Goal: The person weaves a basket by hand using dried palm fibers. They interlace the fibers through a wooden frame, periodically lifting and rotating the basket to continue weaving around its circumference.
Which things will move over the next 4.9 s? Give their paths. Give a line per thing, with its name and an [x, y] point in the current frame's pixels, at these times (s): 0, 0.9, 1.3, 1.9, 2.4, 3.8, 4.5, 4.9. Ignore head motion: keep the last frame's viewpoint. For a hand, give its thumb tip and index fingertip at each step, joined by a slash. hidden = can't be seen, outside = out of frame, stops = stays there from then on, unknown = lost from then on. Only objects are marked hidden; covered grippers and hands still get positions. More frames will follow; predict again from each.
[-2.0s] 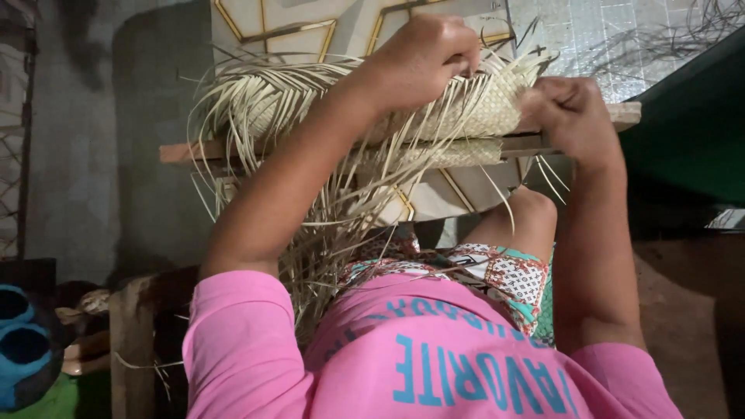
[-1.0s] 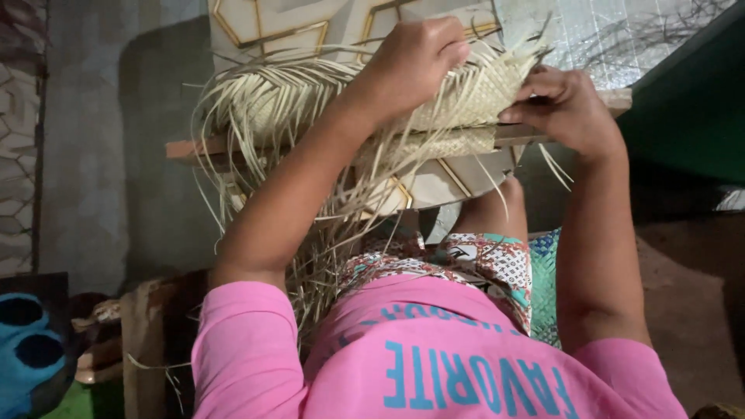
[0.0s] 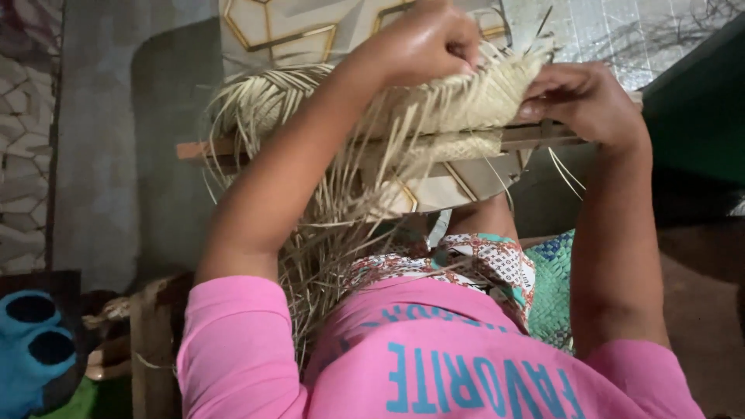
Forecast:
left hand: [467, 69]/[470, 76] [455, 54]/[463, 70] [473, 60]/[460, 67] [470, 61]/[457, 68] [470, 59]/[457, 65] [472, 67]/[479, 73] [472, 64]/[476, 64] [437, 48]/[463, 58]
right hand: [524, 115]/[517, 100] [523, 110]/[517, 101] [512, 83]/[518, 75] [506, 83]/[529, 102] [505, 88]/[527, 104] [507, 86]/[565, 97] [511, 83]/[538, 99] [531, 63]/[520, 89]

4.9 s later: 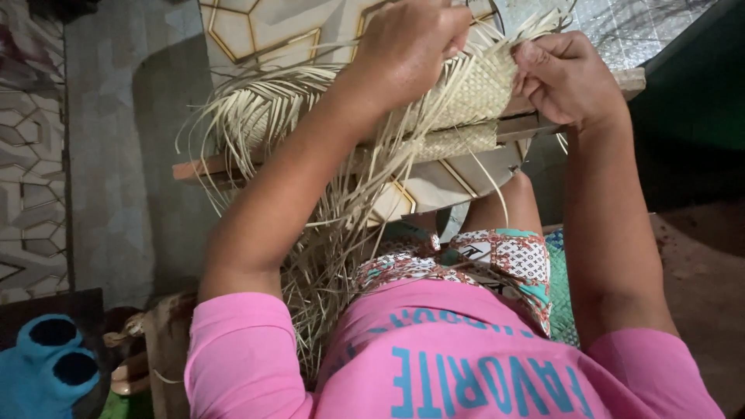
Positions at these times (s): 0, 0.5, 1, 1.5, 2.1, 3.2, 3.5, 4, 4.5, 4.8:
left hand: [420, 46]/[446, 54] [426, 38]/[447, 47] [429, 42]/[447, 56] [431, 40]/[451, 50] [502, 69]/[521, 28] [503, 65]/[515, 34] [494, 58]/[510, 30] [436, 124]/[442, 119] [381, 162]/[372, 150] [398, 143]/[395, 132]
right hand: [519, 52]/[510, 79] [517, 91]/[512, 89] [523, 99]/[517, 87] [531, 78]/[519, 76] [526, 84]/[523, 69] [514, 67]/[517, 66] [514, 88]/[509, 78] [518, 82]/[510, 75] [521, 81]/[514, 75] [523, 81]/[516, 74]

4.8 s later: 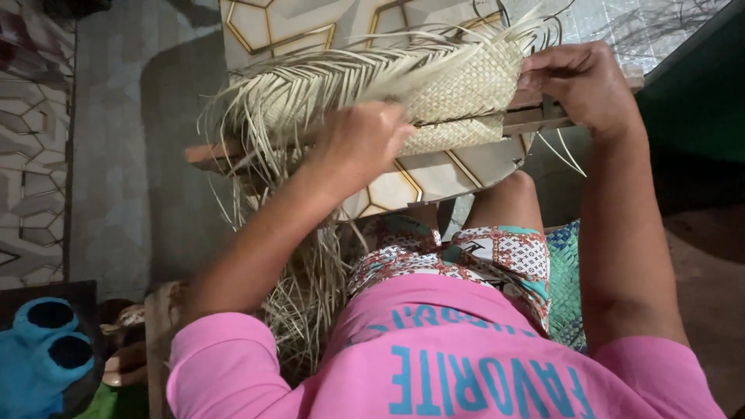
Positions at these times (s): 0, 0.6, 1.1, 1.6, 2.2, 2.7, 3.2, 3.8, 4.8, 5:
left hand: [407, 129]/[404, 119] [423, 45]/[439, 60] [460, 48]/[449, 54] [421, 38]/[457, 58] [425, 45]/[449, 64] [430, 37]/[451, 59] [443, 42]/[454, 54] [408, 36]/[438, 51] [420, 40]/[432, 57] [419, 42]/[433, 59]
right hand: [526, 77]/[520, 70] [528, 81]/[523, 73] [525, 88]/[524, 74] [527, 86]/[525, 74] [526, 83]/[521, 77] [525, 86]/[522, 77] [496, 79]/[528, 90] [488, 76]/[487, 66] [493, 87]/[502, 90] [494, 88]/[497, 83]

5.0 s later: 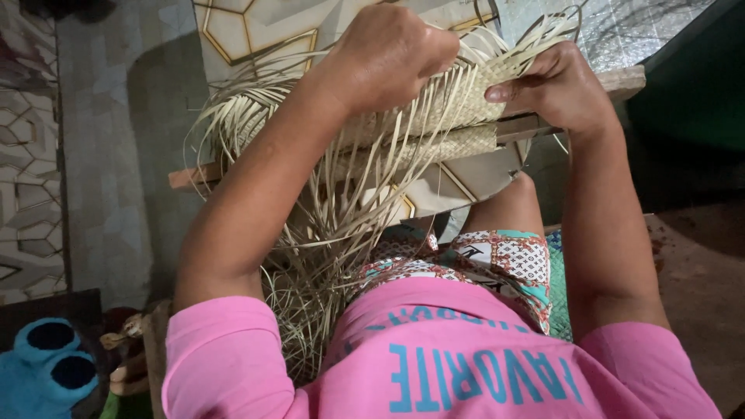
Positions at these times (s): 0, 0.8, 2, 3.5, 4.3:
left hand: [405, 52]/[421, 70] [435, 63]/[425, 70] [449, 103]/[462, 31] [499, 240]/[519, 220] [417, 236]/[426, 196]
right hand: [488, 98]/[491, 93] [483, 131]/[504, 131] [513, 126]/[508, 110] [495, 101]/[505, 109] [513, 102]/[522, 100]

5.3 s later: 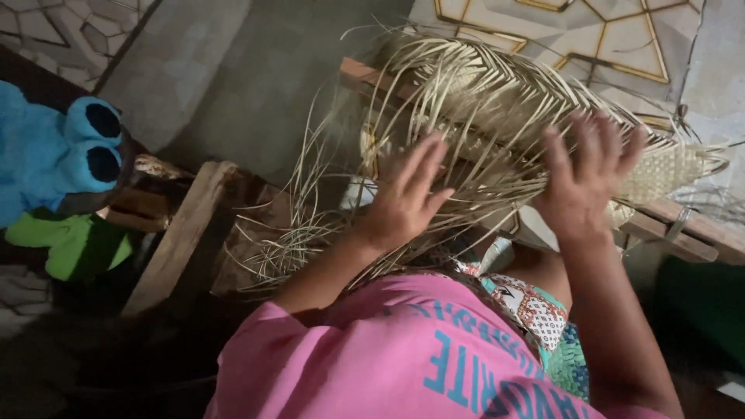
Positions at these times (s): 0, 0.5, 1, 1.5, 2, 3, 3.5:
woven palm fiber basket: [530, 130] [538, 133] [513, 137] [519, 154] [535, 154] [555, 123] [516, 131]
wooden stick clamp frame: [536, 161] [538, 162] [529, 163] [537, 188] [547, 185] [542, 162] [542, 162]
left hand: [457, 187]/[442, 141] [438, 83]/[424, 37] [364, 115]/[374, 74] [365, 179]/[361, 137] [352, 182]/[358, 146] [409, 129]/[410, 104] [428, 155]/[412, 148]

